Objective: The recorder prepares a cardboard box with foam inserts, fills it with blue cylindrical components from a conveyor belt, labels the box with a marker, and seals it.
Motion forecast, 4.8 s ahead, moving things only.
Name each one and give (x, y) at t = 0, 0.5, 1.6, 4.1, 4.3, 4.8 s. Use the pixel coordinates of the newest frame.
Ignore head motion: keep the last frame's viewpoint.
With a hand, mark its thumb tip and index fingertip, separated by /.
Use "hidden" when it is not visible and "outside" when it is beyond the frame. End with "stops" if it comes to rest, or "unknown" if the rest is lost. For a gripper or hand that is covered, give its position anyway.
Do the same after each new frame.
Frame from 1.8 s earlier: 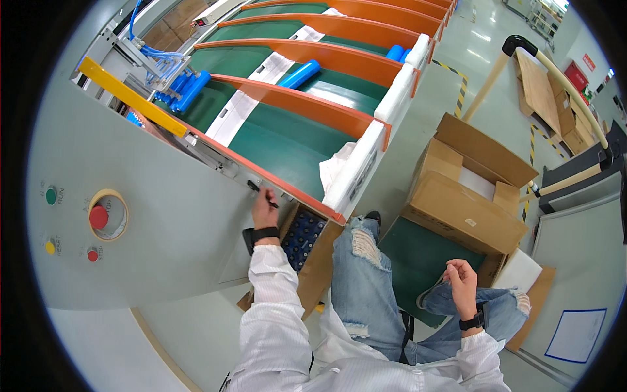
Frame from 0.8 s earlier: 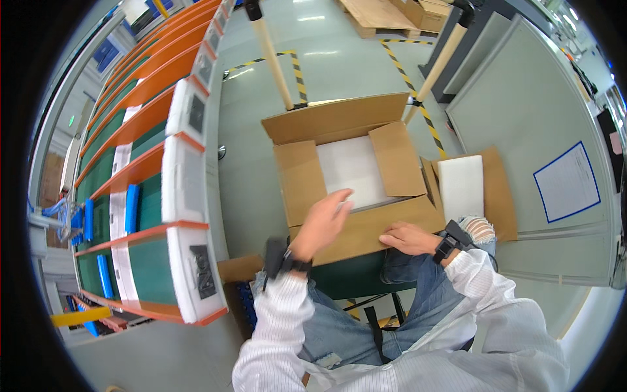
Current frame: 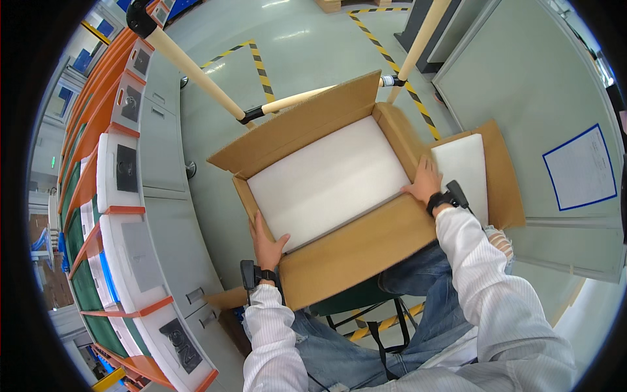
cardboard box with empty foam tray: (328, 191) (329, 189) (318, 208) (315, 272) stops
white foam sheet: (328, 182) (322, 183) (393, 156) hidden hidden hidden
blue cylindrical cells: hidden hidden (150, 333) (297, 362) (298, 366) (295, 367)
left hand: (287, 238)/(257, 212) (278, 227)/(258, 207) (270, 221)/(248, 208) (295, 368)/(294, 366) (297, 370)/(296, 371) (297, 365)/(282, 367)
right hand: (402, 185)/(420, 153) (374, 172)/(403, 160) (496, 148)/(495, 134) unknown

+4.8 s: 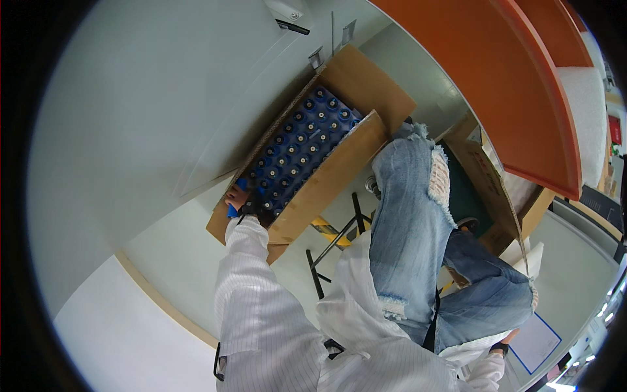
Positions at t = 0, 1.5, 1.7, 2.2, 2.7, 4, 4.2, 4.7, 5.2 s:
white foam sheet: hidden hidden hidden hidden hidden (512, 284) (508, 282) (515, 284) (563, 360)
cardboard box of blue cells: (306, 152) (306, 152) (306, 152) (303, 153) (312, 164) hidden hidden hidden hidden
left hand: (250, 199)/(234, 185) (243, 183)/(234, 176) (244, 184)/(236, 179) (249, 192)/(243, 187) (254, 189)/(250, 184) unknown

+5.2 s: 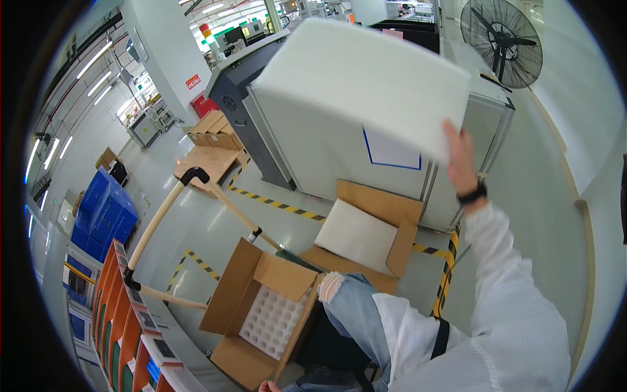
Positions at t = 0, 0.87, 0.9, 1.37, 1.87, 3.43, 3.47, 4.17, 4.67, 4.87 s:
white foam sheet: (357, 235) (357, 235) (357, 235) (343, 227) (289, 185) outside outside outside outside outside
cardboard box with empty foam tray: (362, 238) (396, 209) (380, 227) (369, 229) (330, 176) (378, 214) (377, 211) (362, 195) (368, 198) (368, 196)
left hand: (269, 382)/(266, 381) outside outside outside outside outside outside outside outside outside
right hand: (448, 123)/(450, 119) (410, 258)/(416, 256) (412, 255)/(415, 255) (422, 176)/(416, 174) (474, 132)/(465, 108) (438, 143)/(430, 135) (438, 140)/(431, 136) (424, 118)/(419, 122) (428, 126)/(424, 129) (430, 125)/(426, 127)

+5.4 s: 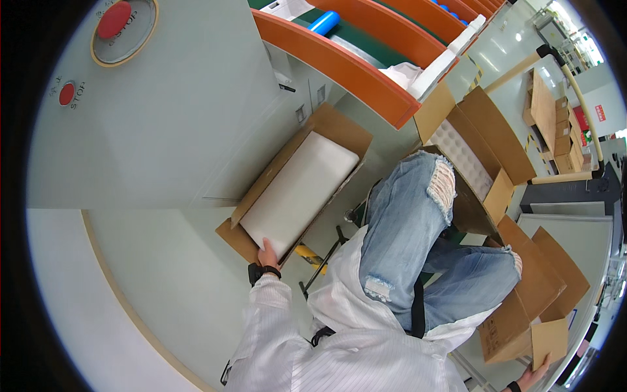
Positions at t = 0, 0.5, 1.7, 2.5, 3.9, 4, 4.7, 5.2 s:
white foam sheet: (299, 194) (298, 189) (295, 177) (293, 179) (276, 201) stops
cardboard box of blue cells: (297, 191) (297, 191) (297, 191) (297, 191) (294, 192) (290, 193) (282, 195) (282, 207)
cardboard box with empty foam tray: (532, 294) (529, 293) (531, 299) (531, 291) (530, 290) (529, 287) (532, 295) (532, 275)
left hand: (265, 237)/(270, 242) (307, 226)/(296, 209) (299, 152)/(279, 143) (350, 178)/(346, 156) (344, 151)/(350, 167) (339, 153)/(340, 164) (298, 185)/(272, 170) (247, 253)/(227, 250)
right hand: (544, 354)/(549, 349) (537, 358)/(546, 355) (531, 369)/(544, 361) (546, 349)/(545, 347) (533, 356)/(538, 353) (536, 352)/(541, 348) (543, 360)/(548, 358) (558, 340)/(566, 333)

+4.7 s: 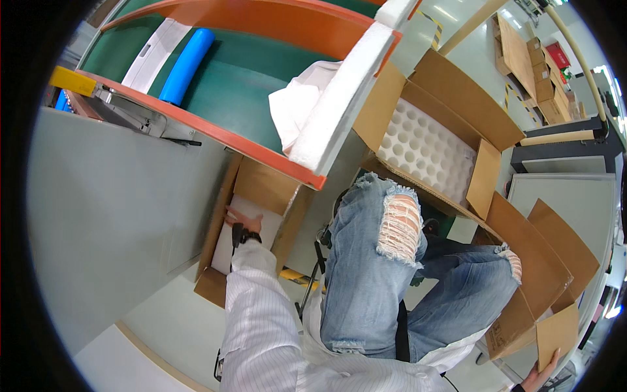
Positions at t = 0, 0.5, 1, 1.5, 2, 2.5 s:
cardboard box of blue cells: (253, 225) (257, 236) (257, 239) (258, 235) (258, 228) (253, 233)
cardboard box with empty foam tray: (539, 282) (541, 262) stops
left hand: (266, 211)/(236, 202) (234, 293)/(216, 295) (258, 297)/(229, 293) (228, 282)/(208, 275) (208, 256)/(205, 271) (257, 279)/(212, 281)
right hand: (551, 354)/(557, 349) (564, 341)/(574, 331) (559, 339)/(568, 330) (562, 334)/(564, 326) (554, 333)/(563, 327) (554, 331)/(560, 325)

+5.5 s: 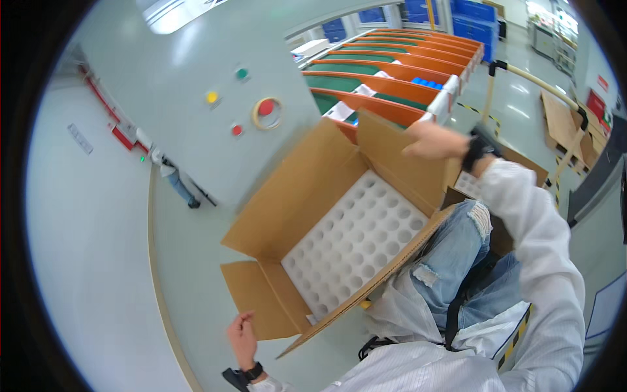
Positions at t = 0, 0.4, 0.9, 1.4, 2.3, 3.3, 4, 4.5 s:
cardboard box with empty foam tray: (343, 235) (338, 233) (370, 194) stops
roll of masking tape: (266, 113) (266, 113) (266, 113) (327, 111) (443, 153) (455, 155) (448, 160) (441, 157)
left hand: (245, 323)/(251, 317) (289, 305)/(289, 299) (259, 155)/(261, 138) (331, 128)/(325, 126) (451, 179)/(447, 174) (462, 185)/(461, 174) (451, 184)/(450, 173) (446, 176)/(444, 170)
right hand: (410, 153)/(411, 146) (369, 192)/(368, 168) (414, 226)/(412, 215) (436, 194)/(432, 184) (461, 171)/(464, 160) (475, 169)/(479, 161) (465, 171)/(471, 164) (459, 179)/(469, 169)

